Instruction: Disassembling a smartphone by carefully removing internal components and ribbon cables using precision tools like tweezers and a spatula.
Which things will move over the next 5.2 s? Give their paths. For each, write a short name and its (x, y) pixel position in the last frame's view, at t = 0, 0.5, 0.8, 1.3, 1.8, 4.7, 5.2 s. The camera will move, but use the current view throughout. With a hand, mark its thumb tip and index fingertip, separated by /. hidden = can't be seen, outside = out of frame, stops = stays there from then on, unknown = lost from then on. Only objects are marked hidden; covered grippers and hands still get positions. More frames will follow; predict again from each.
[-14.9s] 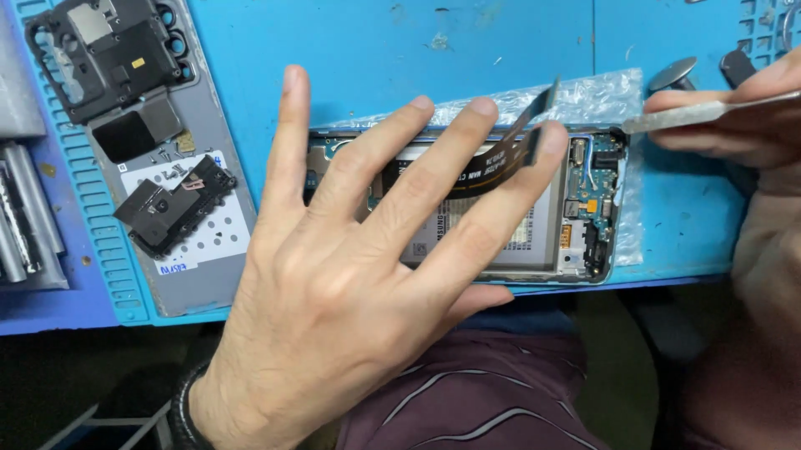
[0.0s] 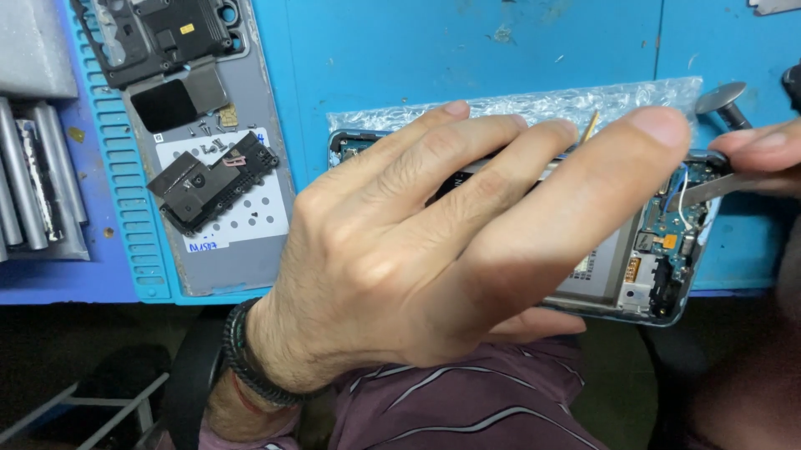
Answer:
opened blue smartphone: (513, 222) (519, 223) (516, 228) (519, 225) (517, 219) (515, 198) (515, 198)
black and orange ribbon cable: (557, 156) (562, 141) (553, 133) (546, 130) (545, 116) (578, 172) (578, 172)
thin metal spatula: hidden hidden (783, 153) (779, 154) outside hidden hidden
left hand: (583, 356)/(638, 130) (628, 363)/(635, 140) (638, 352)/(638, 157) (642, 340)/(629, 150) (638, 332)/(622, 137) (548, 237)/(361, 51) (430, 277)/(200, 130)

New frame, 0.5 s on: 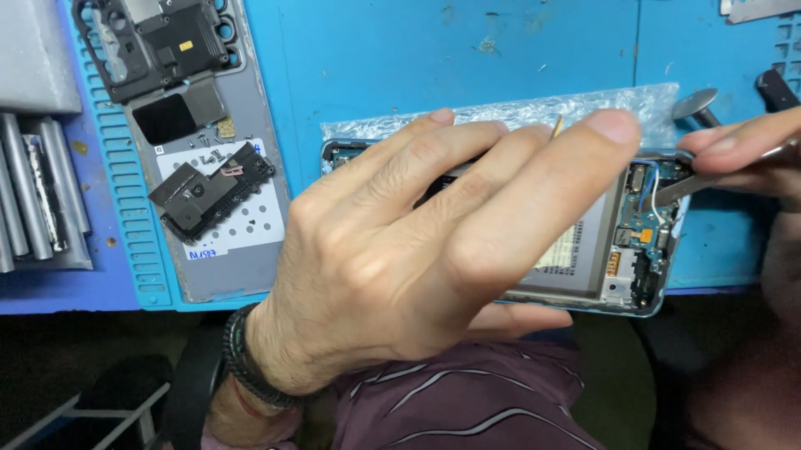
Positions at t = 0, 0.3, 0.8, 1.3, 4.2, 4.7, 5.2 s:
opened blue smartphone: (501, 222) (499, 227) (502, 225) (499, 219) (500, 200) stops
black and orange ribbon cable: (538, 144) (531, 136) (524, 134) (523, 120) (560, 173) stops
thin metal spatula: hidden (752, 151) (749, 152) (773, 129) hidden hidden (603, 260)
left hand: (589, 345)/(590, 140) (606, 338)/(593, 155) (612, 328)/(585, 149) (609, 321)/(579, 138) (529, 234)/(340, 64) (418, 276)/(193, 140) (411, 289)/(222, 156)

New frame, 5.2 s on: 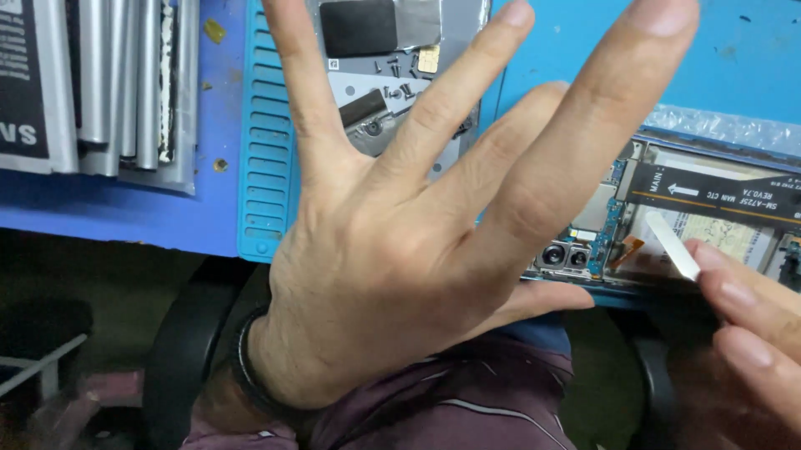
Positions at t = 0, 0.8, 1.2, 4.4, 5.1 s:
thin metal spatula: (708, 290) (658, 306) (689, 297) hidden hidden
left hand: (600, 292)/(545, 99) (595, 309)/(558, 130) (591, 307)/(563, 130) (554, 265)/(571, 164) (670, 306)/(703, 245)
right hand: (745, 355)/(703, 270) (647, 373)/(679, 325) (708, 327)/(667, 265) unknown

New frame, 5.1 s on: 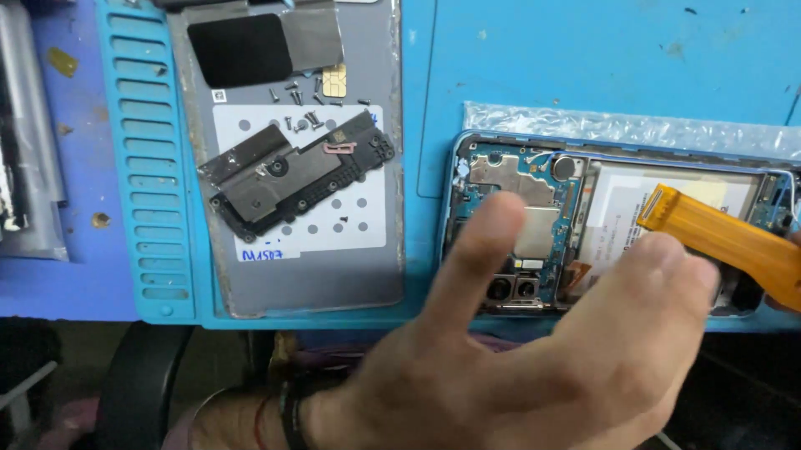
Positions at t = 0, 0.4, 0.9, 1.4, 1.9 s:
left hand: (627, 339)/(657, 275) (649, 356)/(681, 277) (645, 376)/(677, 275) unknown

